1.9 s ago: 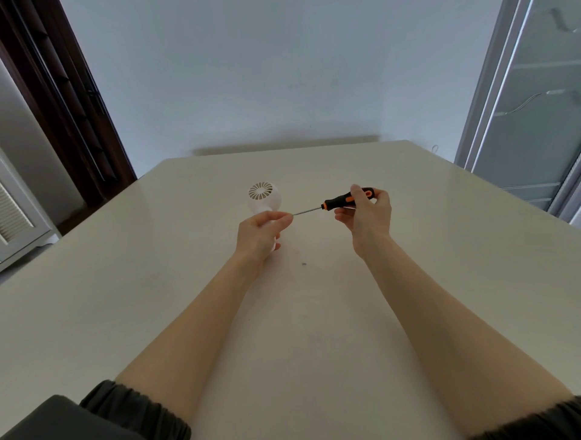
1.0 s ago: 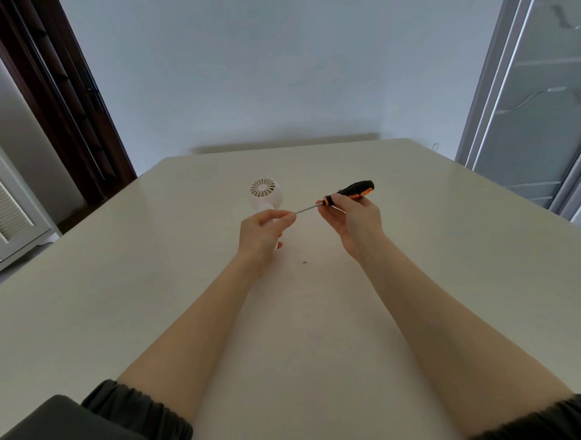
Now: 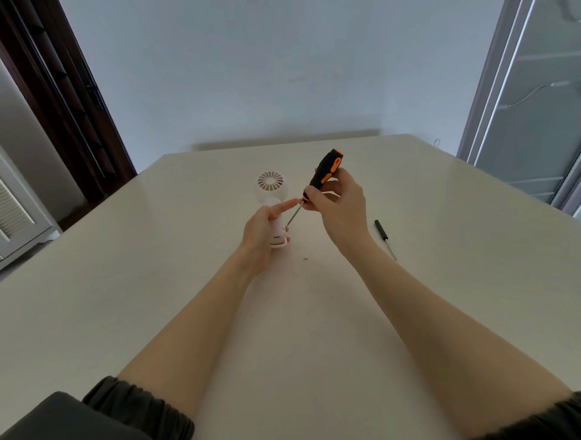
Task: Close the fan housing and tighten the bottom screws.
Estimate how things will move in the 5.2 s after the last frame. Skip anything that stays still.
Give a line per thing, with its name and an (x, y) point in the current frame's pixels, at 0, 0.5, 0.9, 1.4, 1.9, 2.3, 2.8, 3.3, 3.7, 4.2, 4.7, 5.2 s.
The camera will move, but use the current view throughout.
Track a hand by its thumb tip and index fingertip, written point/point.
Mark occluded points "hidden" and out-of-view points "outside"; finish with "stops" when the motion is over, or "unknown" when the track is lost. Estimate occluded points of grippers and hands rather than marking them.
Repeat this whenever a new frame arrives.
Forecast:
small white handheld fan: (274, 201) (276, 203) (277, 205) (273, 203) (260, 198) (260, 198) (260, 201) (258, 198) (261, 195) (254, 195) stops
black and orange screwdriver: (316, 183) (305, 186) (296, 190) (301, 193) (306, 201) (306, 205) (306, 206) (305, 210) (306, 213) (304, 215) (309, 220) (310, 219)
tiny metal screw: (286, 227) (286, 229) (290, 229) (294, 226) (284, 222) (284, 223) (284, 225) (280, 224) (281, 223) (275, 222) hidden hidden
left hand: (273, 218)/(299, 203) (275, 217)/(298, 207) (279, 229)/(287, 203) (285, 219)/(260, 209) (276, 213)/(254, 200) (276, 214)/(257, 202) (276, 216)/(260, 207) (272, 214)/(253, 200) (274, 215)/(257, 197) (269, 214)/(250, 196) (273, 212)/(252, 192) (273, 214)/(254, 195)
right hand: (311, 189)/(315, 180) (300, 193)/(305, 182) (291, 197)/(294, 185) (297, 203)/(304, 196) (299, 212)/(306, 201) (290, 196)/(316, 202) (304, 195)/(302, 194) (306, 209)/(302, 206) (301, 216)/(306, 209) (313, 215)/(303, 211) (302, 227)/(305, 213) (309, 215)/(311, 213)

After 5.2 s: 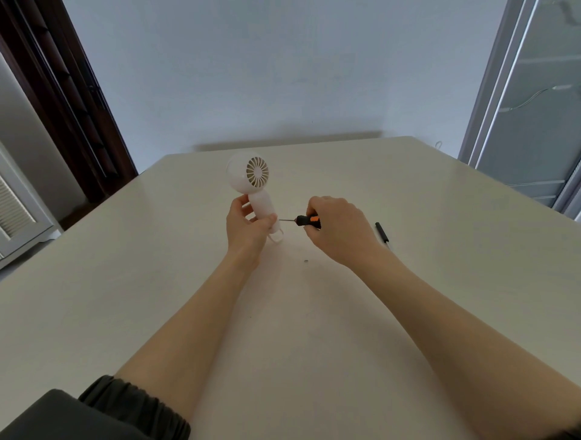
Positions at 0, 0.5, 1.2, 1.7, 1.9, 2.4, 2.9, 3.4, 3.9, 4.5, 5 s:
right hand: (310, 217)/(312, 215) (311, 230)/(306, 213) (303, 216)/(315, 224) (306, 211)/(318, 216) (302, 216)/(319, 225) (310, 220)/(315, 218) (312, 232)/(309, 211) (304, 216)/(323, 226) (319, 224)/(314, 219) (304, 227)/(316, 227) (310, 216)/(314, 218)

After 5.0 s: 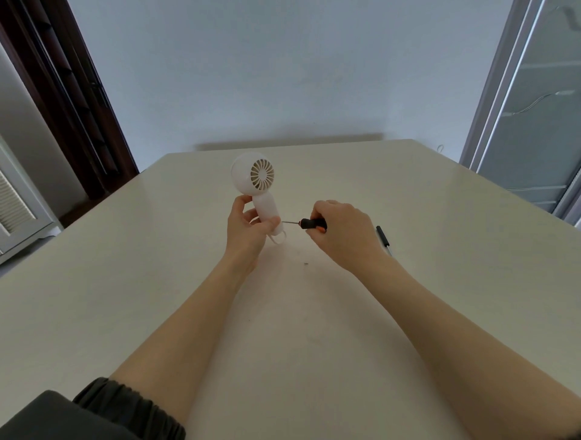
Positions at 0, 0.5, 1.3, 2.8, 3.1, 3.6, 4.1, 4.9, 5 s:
small white handheld fan: (261, 196) (266, 196) (266, 195) (277, 222) stops
black and orange screwdriver: (314, 223) (316, 230) (322, 223) (328, 204) (331, 200) (334, 205) (335, 204) stops
left hand: (278, 219)/(260, 197) (282, 219)/(264, 196) (283, 220)/(267, 199) (298, 226)/(283, 235) (292, 229)/(287, 239) (308, 266)/(305, 259) (295, 254)/(294, 249) (300, 247)/(296, 237) (300, 247)/(295, 237)
right hand: (311, 219)/(315, 220) (318, 234)/(316, 222) (312, 220)/(324, 229) (325, 212)/(331, 200) (328, 209)/(329, 196) (333, 195)/(336, 198) (334, 192)/(338, 195) (340, 189)/(346, 192) (339, 189)/(345, 192)

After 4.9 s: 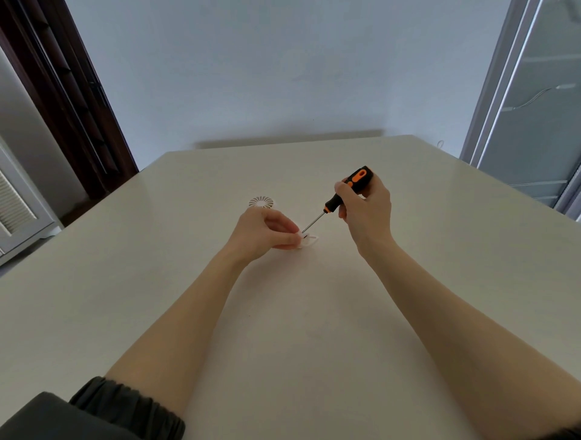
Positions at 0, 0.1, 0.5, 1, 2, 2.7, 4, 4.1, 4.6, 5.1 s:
black and orange screwdriver: (339, 198) (338, 198) (336, 198) (328, 197) (326, 197) (313, 193) (304, 195) stops
left hand: (299, 243)/(296, 233) (300, 243)/(294, 233) (303, 241)/(289, 235) (303, 237)/(293, 233) (302, 239)/(292, 233) (300, 240)/(290, 232) (276, 211)/(286, 226) (275, 213)/(286, 228) (277, 211)/(287, 226) (279, 208)/(288, 227)
right hand: (339, 185)/(345, 187) (338, 185)/(344, 187) (334, 184)/(340, 188) (324, 188)/(328, 181) (323, 190)/(324, 178) (309, 188)/(314, 181) (300, 193)/(304, 180) (296, 197)/(299, 180) stops

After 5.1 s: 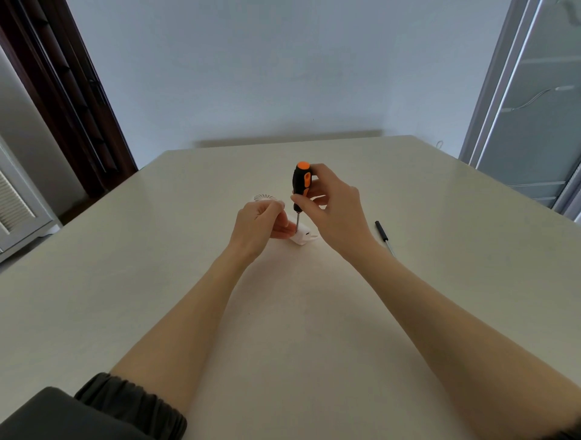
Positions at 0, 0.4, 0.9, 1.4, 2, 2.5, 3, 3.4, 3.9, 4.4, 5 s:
small white handheld fan: (278, 215) (277, 218) (276, 219) (280, 229) (276, 231) (276, 231) (276, 231) (277, 231) (276, 231) (277, 230) (274, 227)
black and orange screwdriver: (300, 193) (299, 196) (302, 197) (312, 194) (311, 191) (319, 193) (315, 194) (323, 196) (322, 196) (328, 196) (323, 202)
tiny metal screw: hidden (296, 235) (301, 234) (310, 234) stops
left hand: (279, 207)/(288, 225) (277, 221)/(293, 213) (288, 226)/(296, 211) (300, 230)/(303, 213) (313, 221)/(312, 226) (313, 224)/(313, 226) (311, 225)/(311, 225) (302, 231)/(307, 217) (303, 230)/(305, 218) (300, 234)/(307, 219) (297, 230)/(305, 210)
right hand: (296, 194)/(298, 175) (295, 196)/(297, 178) (298, 197)/(297, 179) (305, 193)/(316, 182) (298, 182)/(299, 157) (307, 183)/(320, 171) (318, 196)/(303, 187) (316, 188)/(327, 184) (328, 204)/(315, 195) (321, 210)/(321, 188) (317, 195)/(325, 195)

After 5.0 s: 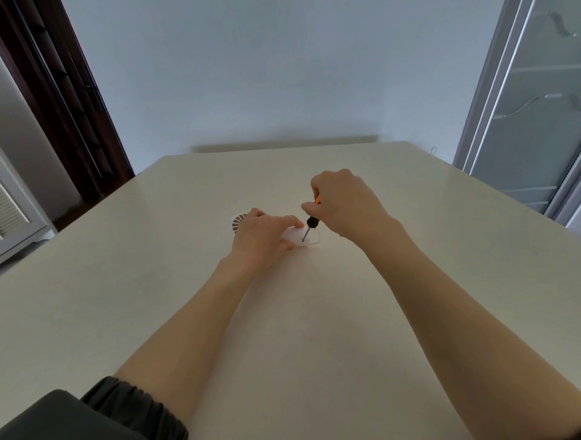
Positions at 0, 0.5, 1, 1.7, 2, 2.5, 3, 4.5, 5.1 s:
black and orange screwdriver: (319, 208) (315, 209) (318, 212) (319, 217) (316, 215) (312, 220) (310, 219) (328, 193) (351, 234)
left hand: (293, 235)/(301, 216) (292, 234)/(299, 218) (293, 233)/(299, 219) (292, 234)/(298, 218) (284, 230)/(291, 214) (282, 231)/(289, 216) (282, 233)/(288, 217) (285, 231)/(288, 218) (292, 232)/(301, 220)
right hand: (313, 201)/(320, 200) (318, 214)/(307, 208) (318, 226)/(310, 208) (312, 212)/(327, 212) (322, 217)/(309, 211) (310, 215)/(321, 217) (314, 218)/(310, 213) (320, 194)/(330, 192) (349, 228)/(355, 234)

